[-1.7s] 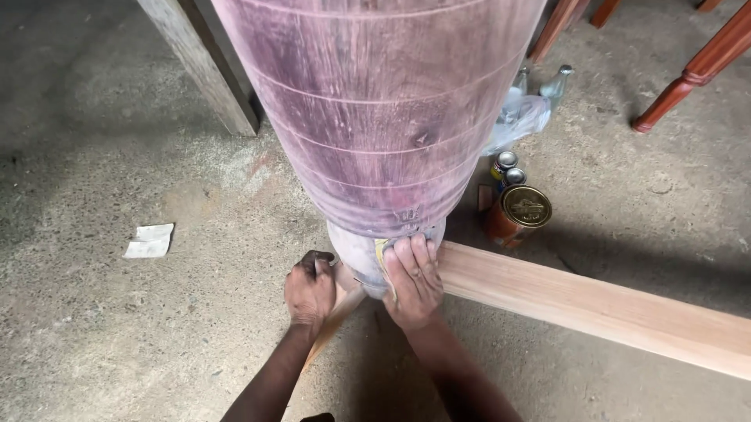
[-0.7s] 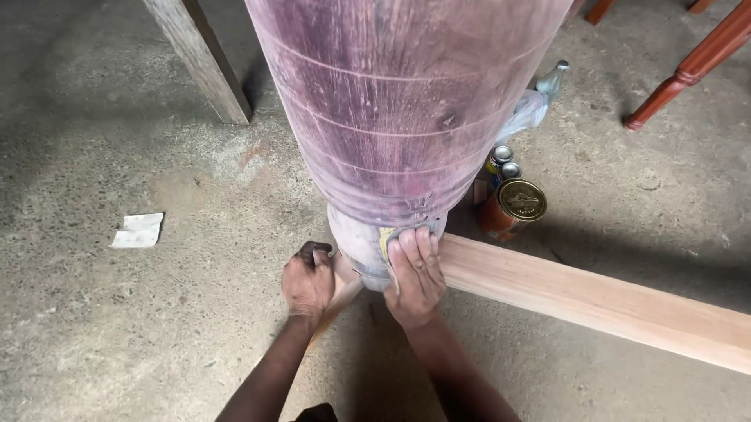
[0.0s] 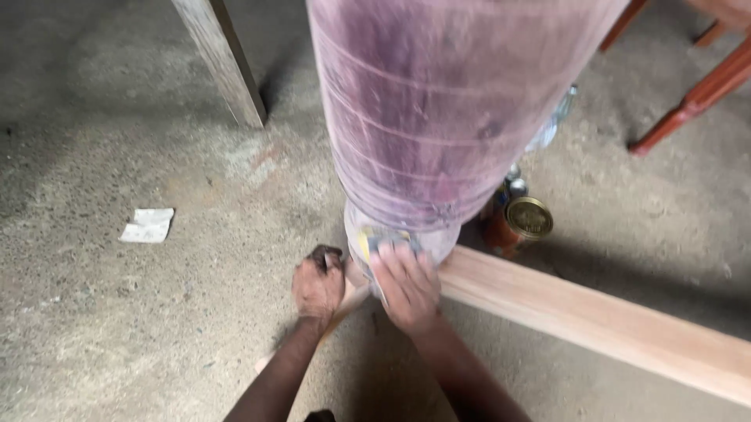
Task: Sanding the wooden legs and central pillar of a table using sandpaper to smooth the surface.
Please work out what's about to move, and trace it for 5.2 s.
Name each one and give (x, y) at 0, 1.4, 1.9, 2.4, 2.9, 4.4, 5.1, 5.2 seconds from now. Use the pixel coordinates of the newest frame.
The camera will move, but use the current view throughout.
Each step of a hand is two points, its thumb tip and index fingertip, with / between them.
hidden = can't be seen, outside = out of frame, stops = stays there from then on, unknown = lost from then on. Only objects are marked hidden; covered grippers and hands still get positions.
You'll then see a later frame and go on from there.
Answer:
folded grey and yellow sandpaper: (385, 243) (467, 296) (468, 190) (438, 181) (460, 223) (339, 320) (346, 310) (350, 307)
left hand: (332, 252)/(331, 259) (322, 227)/(333, 222) (349, 170)/(364, 171) (329, 168)/(324, 144) (329, 173)/(348, 177) (346, 252)/(347, 231) (344, 252)/(344, 236) (344, 252)/(344, 236)
right hand: (380, 270)/(376, 254) (490, 329)/(452, 301) (462, 201)/(454, 184) (439, 178)/(434, 169) (459, 231)/(452, 215) (336, 322)/(344, 312) (345, 308)/(352, 299) (344, 306)/(354, 299)

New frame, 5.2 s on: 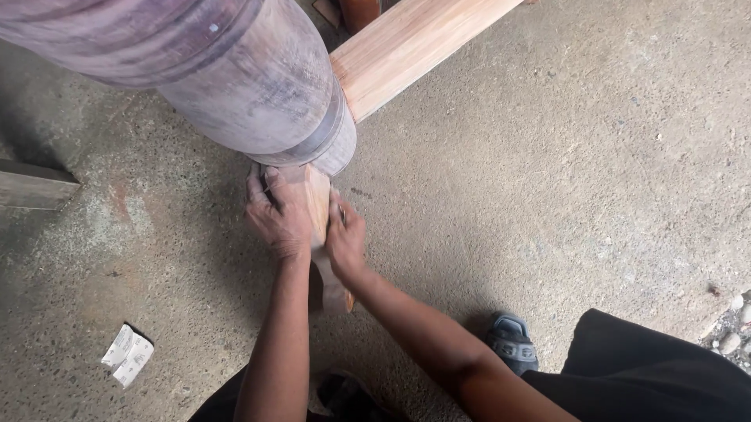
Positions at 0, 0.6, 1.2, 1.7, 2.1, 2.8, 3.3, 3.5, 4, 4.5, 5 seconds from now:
folded grey and yellow sandpaper: (337, 204) (343, 245) (338, 218) (337, 212) (335, 199) (318, 193) (313, 208) (307, 192) (311, 193) (318, 199) (342, 248)
left hand: (272, 168)/(259, 161) (273, 171)/(261, 163) (272, 173)/(261, 165) (272, 172)/(263, 164) (272, 171)/(261, 163) (268, 175)/(264, 167) (266, 179)/(265, 170) (263, 180)/(261, 167) (259, 177)/(264, 164) (263, 175)/(265, 162) (266, 176)/(263, 167)
right hand: (332, 208)/(333, 196) (338, 232)/(336, 217) (334, 220)/(332, 204) (332, 216)/(330, 202) (331, 198)/(326, 188) (318, 205)/(311, 182) (307, 195)/(308, 171) (300, 193)/(306, 189) (306, 179)/(308, 184) (329, 203)/(315, 188) (337, 235)/(334, 216)

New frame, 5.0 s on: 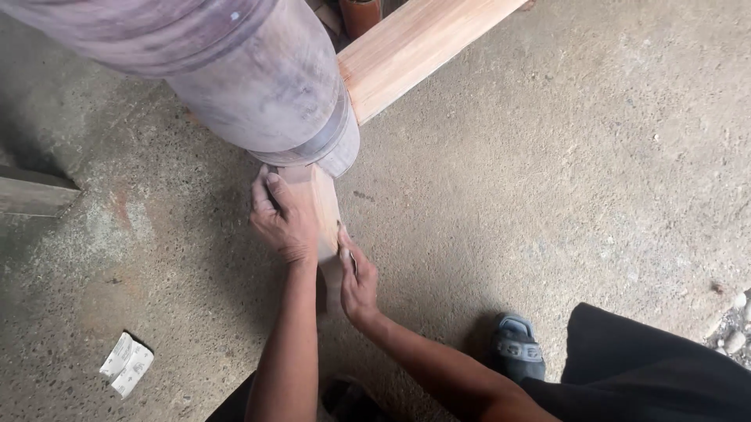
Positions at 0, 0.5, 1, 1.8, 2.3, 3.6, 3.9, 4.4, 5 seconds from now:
folded grey and yellow sandpaper: (346, 247) (339, 196) (333, 197) (325, 166) (290, 167) (335, 194) (336, 188) (335, 198) (322, 200)
left hand: (271, 175)/(267, 167) (272, 172)/(272, 167) (266, 175)/(283, 194) (285, 169)/(291, 177) (292, 171)/(281, 172) (273, 173)/(262, 168) (273, 172)/(261, 167) (274, 172)/(262, 167) (282, 168)/(266, 165)
right hand: (341, 234)/(338, 215) (334, 204)/(332, 192) (330, 208)/(327, 189) (327, 163)/(330, 174) (303, 175)/(301, 165) (323, 184)/(319, 169) (326, 191)/(315, 170) (326, 189)/(320, 174) (306, 204)/(314, 175)

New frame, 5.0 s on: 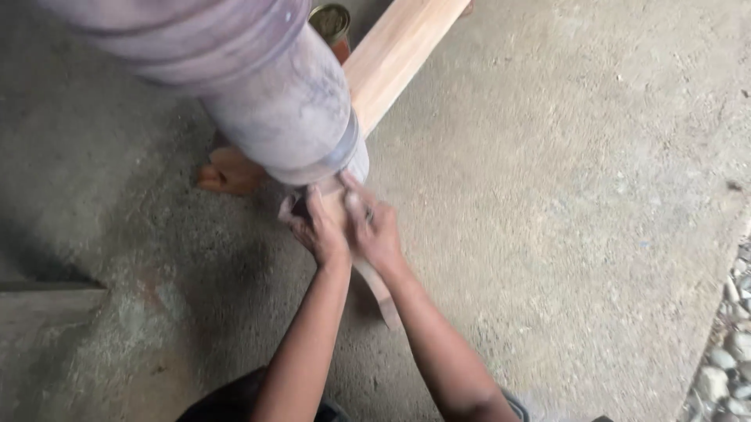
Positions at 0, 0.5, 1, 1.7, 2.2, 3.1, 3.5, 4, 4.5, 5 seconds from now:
folded grey and yellow sandpaper: (361, 205) (352, 241) (350, 213) (393, 287) (369, 253) (361, 252) (346, 211) (366, 260) (398, 308) (406, 305)
left hand: (312, 193)/(294, 200) (319, 198)/(308, 190) (312, 194)/(299, 200) (320, 189)/(295, 195) (317, 190)/(292, 196) (318, 190)/(294, 198) (319, 190)/(295, 197) (317, 191)/(298, 198) (320, 190)/(297, 194) (317, 191)/(290, 195)
right hand: (348, 212)/(347, 186) (350, 232)/(347, 210) (350, 211)/(341, 187) (387, 276)/(386, 262) (366, 262)/(370, 238) (354, 253)/(357, 227) (355, 232)/(347, 203) (359, 261)/(360, 237) (409, 316)/(398, 296) (410, 305)/(405, 297)

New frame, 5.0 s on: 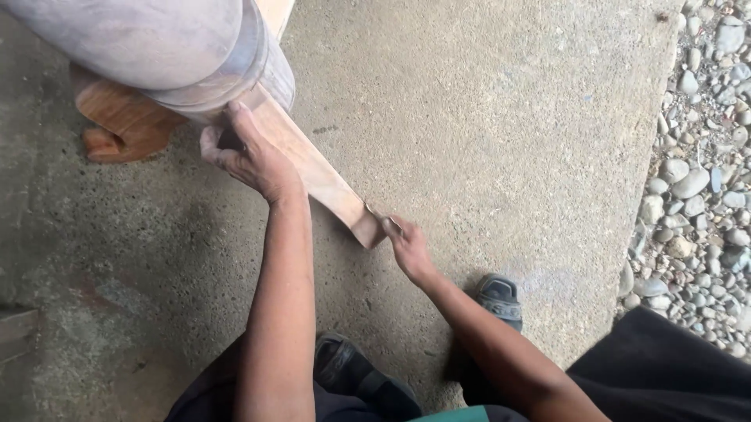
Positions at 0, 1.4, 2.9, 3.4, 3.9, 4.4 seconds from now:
folded grey and yellow sandpaper: (378, 216) (374, 198) (316, 148) (330, 147) (346, 175) (320, 145)
left hand: (237, 102)/(208, 120) (235, 107)/(212, 118) (234, 109)/(213, 122) (229, 122)/(198, 142) (229, 119)/(207, 129) (236, 106)/(227, 121)
right hand: (381, 214)/(374, 209) (373, 195)/(360, 195) (322, 153)/(311, 149) (316, 142)/(306, 138) (333, 163)/(329, 159) (310, 145)/(311, 132)

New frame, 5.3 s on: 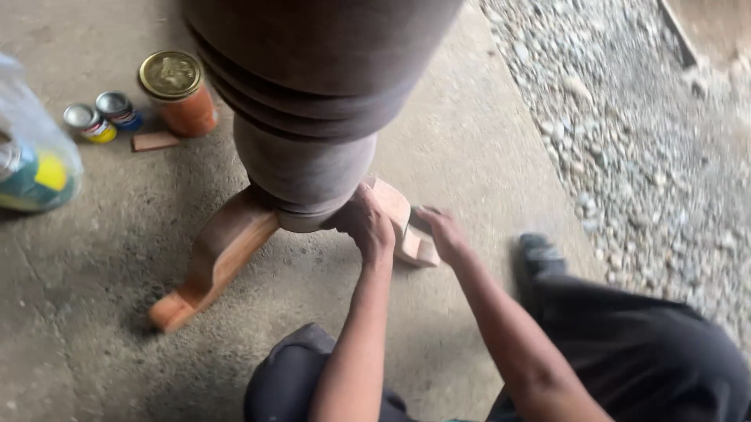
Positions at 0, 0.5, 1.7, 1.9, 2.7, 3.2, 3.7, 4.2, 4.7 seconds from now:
folded grey and yellow sandpaper: (419, 219) hidden (397, 224) (424, 224) (402, 202) (452, 236) (420, 247) (440, 250) (429, 249)
left hand: (363, 189)/(329, 191) (451, 212)/(425, 176) (433, 166)/(409, 127) (434, 162)/(407, 123) (438, 163)/(398, 128) (431, 167)/(405, 129) (436, 169)/(413, 128) (427, 173)/(408, 135) (428, 175)/(412, 134)
right hand: (418, 205)/(410, 203) (415, 211)/(404, 204) (408, 234)/(403, 221) (418, 231)/(417, 216) (402, 230)/(410, 198) (460, 250)/(448, 237) (439, 252)/(420, 240) (447, 251)/(435, 245) (441, 241)/(429, 245)

